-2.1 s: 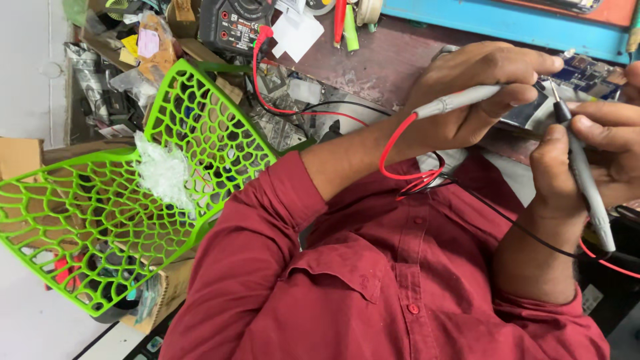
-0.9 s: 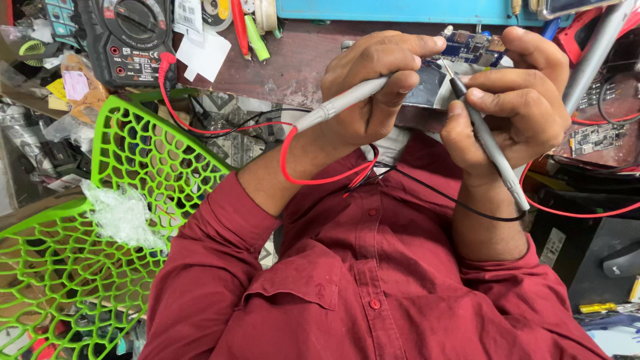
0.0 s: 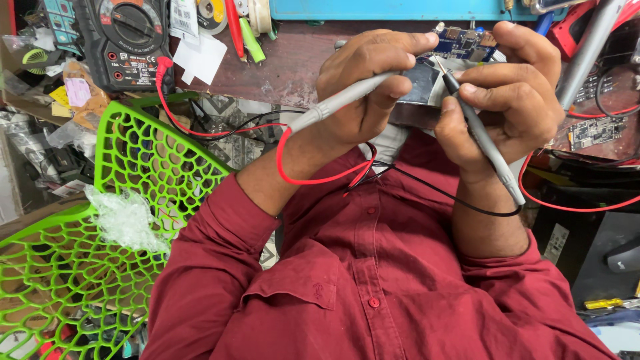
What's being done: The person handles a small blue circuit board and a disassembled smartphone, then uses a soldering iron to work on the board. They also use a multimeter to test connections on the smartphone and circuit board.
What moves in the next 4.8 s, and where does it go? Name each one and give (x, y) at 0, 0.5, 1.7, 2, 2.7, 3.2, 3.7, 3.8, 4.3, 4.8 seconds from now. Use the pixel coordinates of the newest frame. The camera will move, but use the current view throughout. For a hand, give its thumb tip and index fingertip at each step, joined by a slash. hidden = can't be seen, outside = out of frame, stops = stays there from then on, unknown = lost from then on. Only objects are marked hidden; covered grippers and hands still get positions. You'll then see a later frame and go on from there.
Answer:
grey multimeter probe with red lead: (344, 98) (346, 99) (348, 101) (354, 113) (355, 108) (373, 99) (369, 103) (366, 105) (356, 108) (353, 109)
left hand: (406, 85)/(407, 56) (412, 86)/(409, 56) (411, 94)/(411, 55) (413, 116)/(415, 61) (424, 111)/(417, 62) (433, 104)/(423, 62) (434, 105)/(422, 61) (433, 105)/(422, 62) (426, 106)/(417, 63) (425, 106)/(415, 62)
right hand: (447, 94)/(470, 94) (445, 96)/(467, 96) (455, 93)/(481, 93) (455, 93)/(481, 92) (448, 95)/(475, 98) (454, 96)/(483, 96) (454, 91)/(483, 96) (454, 91)/(482, 97) (448, 96)/(474, 101) (446, 96)/(472, 100)

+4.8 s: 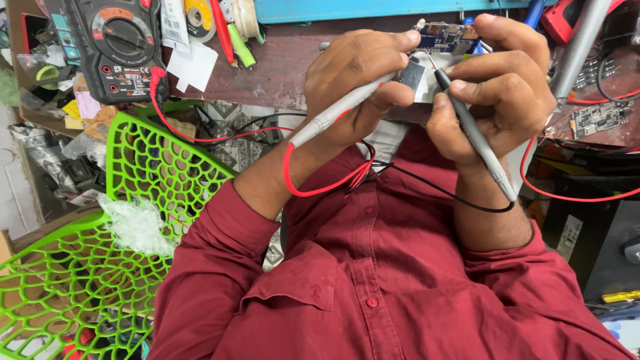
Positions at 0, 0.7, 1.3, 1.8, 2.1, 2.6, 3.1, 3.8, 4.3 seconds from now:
small blue circuit board: (447, 38) (443, 48) (429, 87) stops
grey multimeter probe with red lead: (341, 108) (324, 130) (338, 142) (354, 150) (361, 157) (368, 165) (381, 164) (382, 160) (359, 165)
grey multimeter probe with black lead: (472, 130) (510, 115) (456, 156) (464, 157) (516, 161) (504, 170) (501, 170) (502, 166) (506, 165)
left hand: (413, 102)/(402, 57) (382, 136)/(393, 73) (402, 146)/(400, 90) (417, 147)/(401, 94) (423, 151)/(404, 99) (429, 154)/(405, 101) (436, 149)/(410, 105) (436, 142)/(409, 103) (420, 153)/(402, 103)
right hand: (438, 89)/(465, 92) (486, 63)/(502, 45) (422, 107)/(436, 125) (429, 119)/(444, 123) (495, 117)/(514, 92) (467, 122)/(488, 120) (465, 123)/(484, 127) (462, 125)/(481, 131) (468, 113)/(487, 110)

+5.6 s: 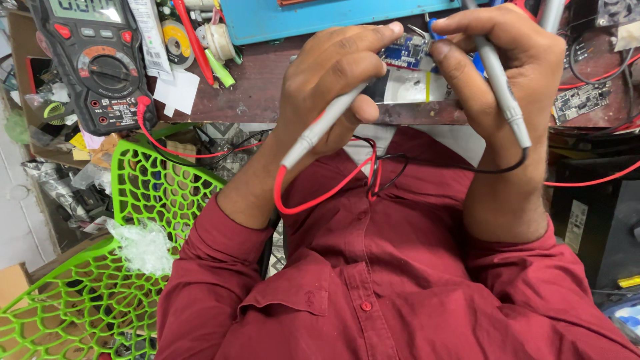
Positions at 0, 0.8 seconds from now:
small blue circuit board: (405, 51) (426, 48)
grey multimeter probe with black lead: (497, 78) (480, 132)
left hand: (377, 118)/(380, 65) (379, 131)/(396, 71)
right hand: (442, 53)/(447, 31) (447, 92)/(464, 81)

